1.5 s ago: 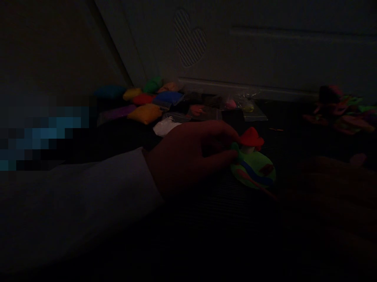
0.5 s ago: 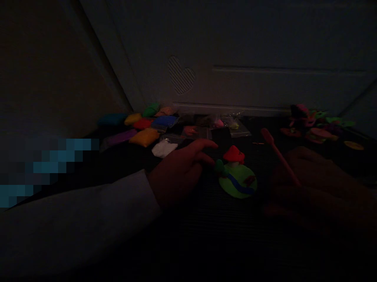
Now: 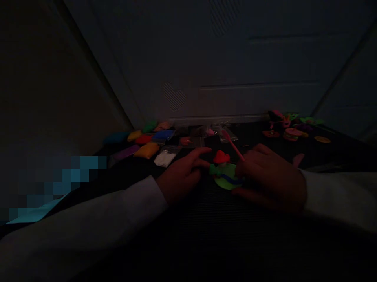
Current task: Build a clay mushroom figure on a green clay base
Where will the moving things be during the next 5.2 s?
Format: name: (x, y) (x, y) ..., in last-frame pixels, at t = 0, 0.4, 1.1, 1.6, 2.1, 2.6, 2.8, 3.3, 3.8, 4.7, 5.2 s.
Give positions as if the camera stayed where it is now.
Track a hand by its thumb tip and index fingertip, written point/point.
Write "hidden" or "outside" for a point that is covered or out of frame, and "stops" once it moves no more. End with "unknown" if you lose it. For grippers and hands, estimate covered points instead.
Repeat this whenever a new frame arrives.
green clay base with red mushroom: (227, 172) (230, 167) (233, 167) stops
pink sculpting tool: (236, 150) (253, 135) (266, 141) (256, 146) (256, 188) (247, 187) (244, 185) (243, 182) (253, 183) (254, 175) (253, 176)
left hand: (198, 173)/(211, 151) (201, 174)/(214, 151) (223, 181)/(230, 162) (217, 178)/(226, 161) (210, 181)/(222, 175) (213, 181)/(223, 175) (214, 181)/(223, 176) (213, 181)/(223, 176) (213, 181)/(224, 175) (221, 178)/(229, 161) (227, 178)/(236, 162)
right hand: (238, 191)/(239, 178) (250, 175)/(249, 161) (272, 155)/(256, 134) (272, 151)/(265, 151) (266, 188)/(264, 184) (267, 191)/(262, 194) (267, 191)/(257, 193) (264, 191)/(252, 189) (267, 188)/(261, 184) (269, 178)/(263, 174) (266, 180)/(261, 175)

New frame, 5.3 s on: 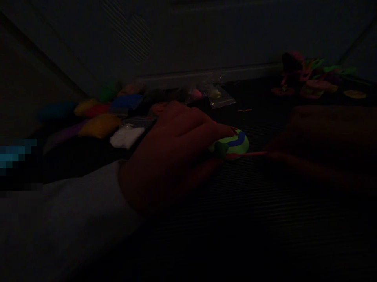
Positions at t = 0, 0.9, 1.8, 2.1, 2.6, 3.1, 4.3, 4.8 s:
left hand: (219, 160)/(234, 134) (222, 153)/(233, 117) (219, 154)/(234, 110) (218, 153)/(234, 112) (213, 159)/(242, 115) (215, 157)/(245, 119) stops
right hand: (281, 160)/(268, 152) (278, 160)/(276, 154) (281, 155)/(274, 149) (282, 152)/(275, 146) (279, 155)/(275, 148) (279, 157)/(273, 149) (280, 158)/(276, 147) (280, 161)/(273, 151)

